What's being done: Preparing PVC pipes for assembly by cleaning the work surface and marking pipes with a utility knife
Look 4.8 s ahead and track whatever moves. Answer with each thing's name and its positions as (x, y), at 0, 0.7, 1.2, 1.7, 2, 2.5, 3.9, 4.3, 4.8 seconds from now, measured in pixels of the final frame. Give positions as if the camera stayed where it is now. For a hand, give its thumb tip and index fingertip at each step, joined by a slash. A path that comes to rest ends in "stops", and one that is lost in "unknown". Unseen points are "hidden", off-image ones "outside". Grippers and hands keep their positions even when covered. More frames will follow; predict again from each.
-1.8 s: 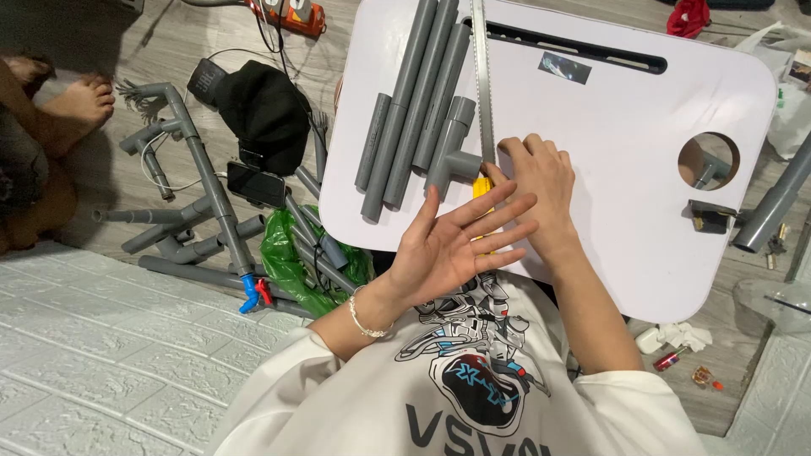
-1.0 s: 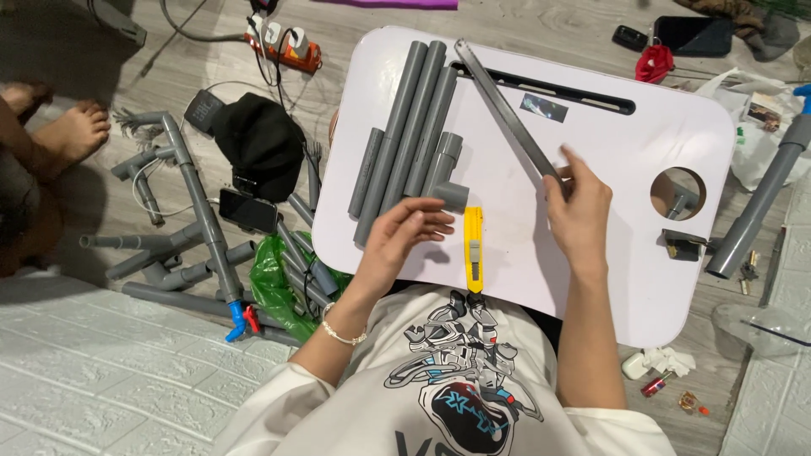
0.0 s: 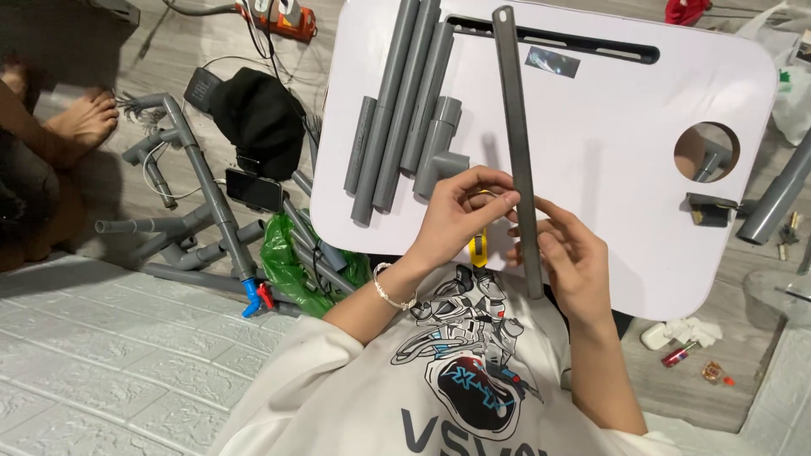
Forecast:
metal hacksaw blade: (520, 152) (517, 185) (515, 196) (511, 194) (522, 194) (559, 184) (554, 178) (541, 213) (551, 244)
short gray PVC pipe: (360, 144) (360, 144) (360, 144) (360, 144) (360, 144) (360, 144) (370, 136) (457, 136) (470, 157)
left hand: (515, 198)/(515, 180) (499, 183)/(505, 174) (503, 198)/(507, 189) (516, 219)/(515, 197) (516, 220)/(520, 188) (450, 183)/(433, 140) (360, 142)/(366, 119) (443, 146)/(467, 111) (463, 168)/(474, 121)
right hand: (544, 236)/(533, 202) (529, 251)/(528, 217) (534, 264)/(524, 231) (532, 280)/(505, 248) (538, 273)/(508, 254) (568, 221)/(564, 215) (559, 230)/(561, 198) (545, 246)/(547, 222) (547, 251)/(547, 237)

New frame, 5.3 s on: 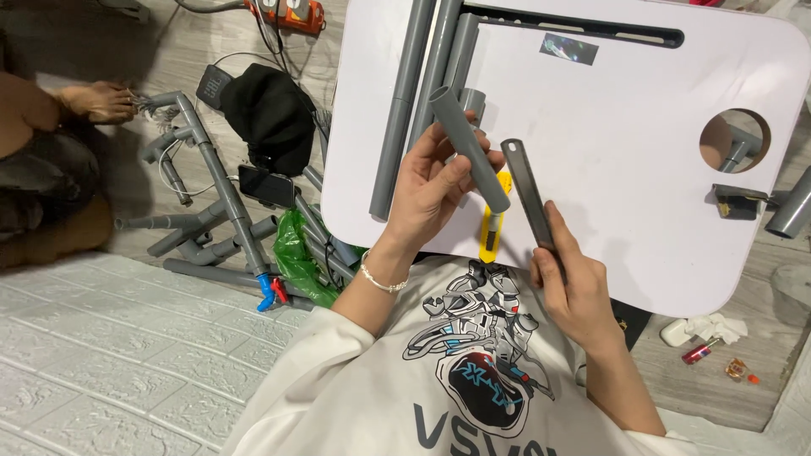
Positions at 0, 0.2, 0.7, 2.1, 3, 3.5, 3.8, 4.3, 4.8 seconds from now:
metal hacksaw blade: (542, 237) (530, 234) (529, 234) (517, 226) (550, 223) (700, 228) (738, 246) (627, 218) (563, 225)
short gray PVC pipe: (470, 149) (472, 151) (469, 151) (460, 153) (460, 157) (477, 173) (472, 167) (490, 177) (496, 165)
left hand: (466, 160)/(471, 114) (471, 162)/(470, 117) (476, 159)/(477, 127) (464, 159)/(466, 129) (465, 161)/(465, 131) (474, 179)/(489, 148) (471, 173)/(482, 144) (499, 188)/(502, 151) (511, 180)/(512, 144)
right hand: (546, 252)/(546, 209) (538, 257)/(536, 214) (538, 259)/(535, 220) (527, 262)/(529, 220) (554, 249)/(592, 197) (645, 239)/(708, 185) (662, 213)/(675, 193) (598, 245)/(567, 260) (570, 245)/(572, 193)

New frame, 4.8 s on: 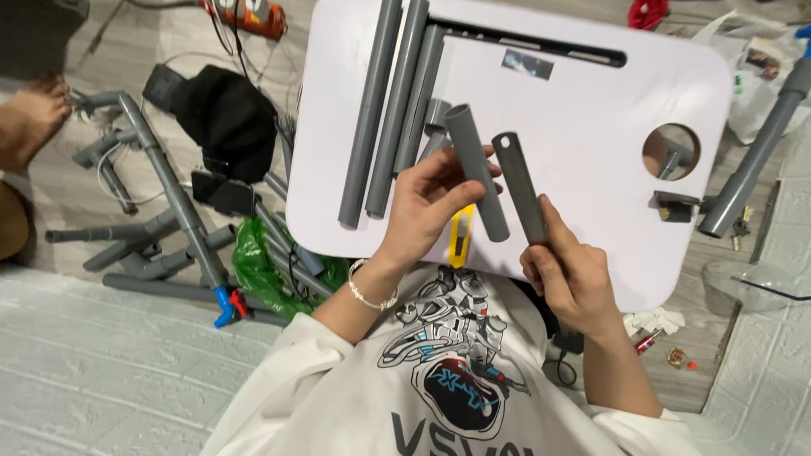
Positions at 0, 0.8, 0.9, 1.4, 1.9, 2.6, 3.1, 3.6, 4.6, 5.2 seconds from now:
metal hacksaw blade: (535, 231) (521, 246) (520, 246) (514, 242) (511, 232) (498, 231) (483, 241) (472, 237) (463, 237) (459, 236)
short gray PVC pipe: (478, 172) (463, 172) (463, 172) (463, 177) (463, 175) (457, 188) (432, 176) (418, 172) (412, 178) (413, 179)
white wireless earbud: hidden hidden hidden hidden hidden hidden hidden hidden (594, 214) (565, 214)
left hand: (487, 187)/(488, 153) (470, 184)/(468, 152) (471, 183)/(470, 152) (478, 192)/(470, 161) (470, 181)/(469, 151) (477, 177)/(479, 177) (452, 165)/(445, 155) (439, 161)/(431, 160) (429, 161)/(423, 164) (434, 168)/(427, 161)
right hand: (542, 249)/(543, 199) (533, 268)/(529, 229) (532, 267)/(528, 228) (524, 270)/(521, 236) (513, 263)/(519, 218) (494, 244)/(515, 176) unknown

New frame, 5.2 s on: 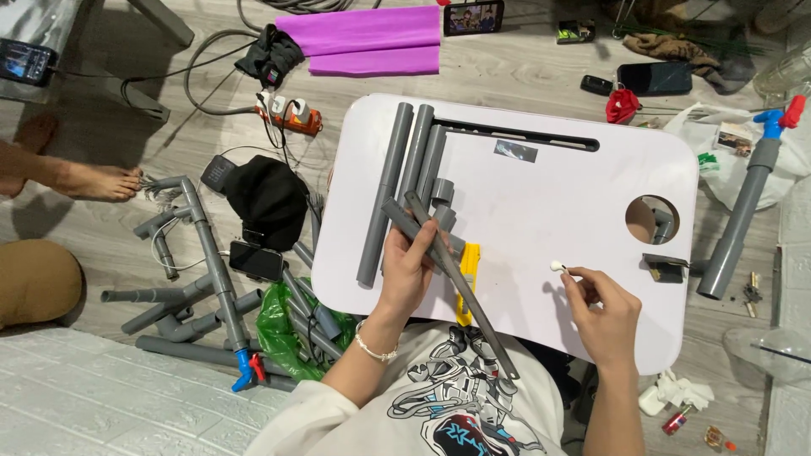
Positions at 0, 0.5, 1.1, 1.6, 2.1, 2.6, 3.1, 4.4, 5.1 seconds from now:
metal hacksaw blade: (460, 285) (452, 287) (459, 290) (452, 296) (453, 294) (451, 292) (447, 295) (447, 301) (438, 294)
white wireless earbud: (558, 266) (540, 263) (531, 262) (543, 255) (543, 254) (573, 248) (543, 257) (542, 272) (542, 272)
left hand: (436, 225)/(430, 221) (418, 224)/(412, 219) (426, 226)/(417, 224) (424, 223)/(420, 225) (427, 226)/(420, 222) (425, 225)/(420, 221) (418, 228)/(414, 226) (422, 237)/(424, 233) (415, 233)/(419, 225)
right hand: (566, 276)/(569, 274) (562, 273)/(563, 268) (544, 269)/(545, 267) (553, 265)/(552, 263) (551, 262)/(551, 260) (580, 257)/(583, 253) (552, 266)/(557, 264) (629, 377)/(638, 387) (684, 355)/(691, 361)

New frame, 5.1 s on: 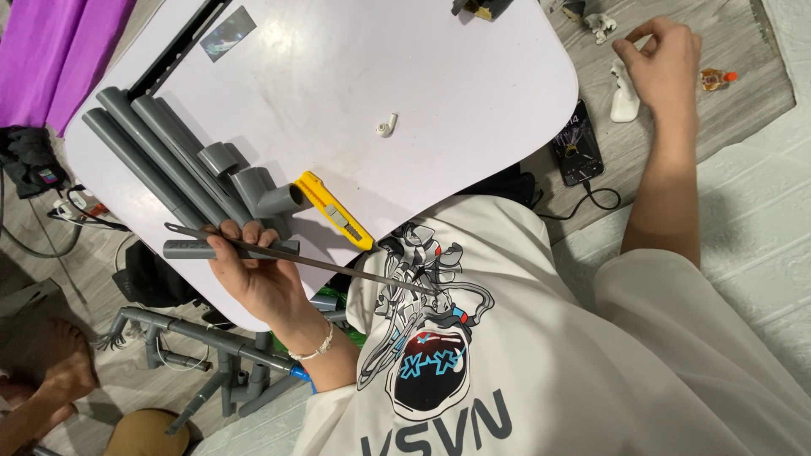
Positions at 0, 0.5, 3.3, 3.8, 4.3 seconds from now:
metal hacksaw blade: (304, 260) (303, 267) (289, 270) stops
short gray PVC pipe: (231, 250) (220, 257) (204, 265) (204, 266) (217, 267)
left hand: (213, 245)/(212, 231) (212, 248)/(216, 244) (186, 251)/(190, 249) (192, 247)/(194, 242) (204, 251)/(205, 250)
right hand: (615, 40)/(626, 40) outside unknown

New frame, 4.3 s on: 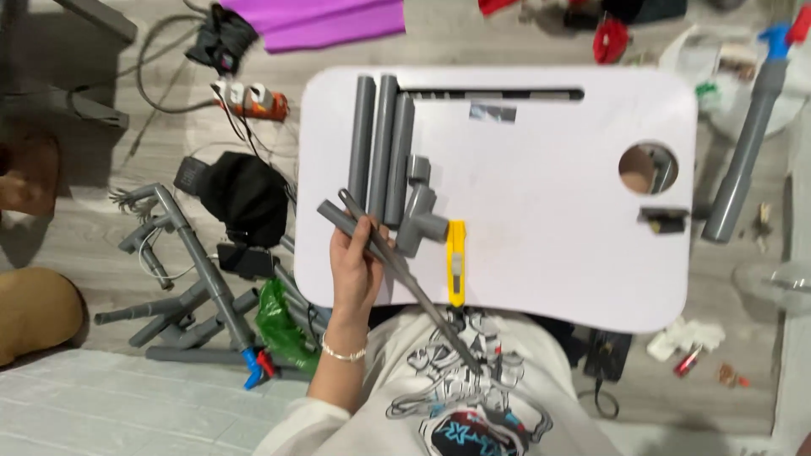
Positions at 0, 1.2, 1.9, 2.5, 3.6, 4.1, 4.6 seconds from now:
metal hacksaw blade: (409, 281) (390, 283) (390, 283) (394, 282) (401, 288) stops
short gray PVC pipe: (361, 236) (351, 239) (344, 239) (344, 236) (351, 238) stops
crumpled white tissue: (691, 334) (691, 334) (598, 292) (556, 226) (601, 264) (572, 170) (643, 102)
left hand: (367, 219)/(362, 218) (351, 229)/(353, 231) (349, 228)/(349, 234) (353, 226)/(350, 224) (363, 228)/(358, 224) (368, 231)/(365, 224) (364, 233)/(360, 236)
right hand: outside (732, 333)/(720, 350) (623, 293)/(617, 284) (529, 251)/(561, 213) (597, 301)/(595, 259) (537, 193)/(577, 167) (636, 132)/(645, 101)

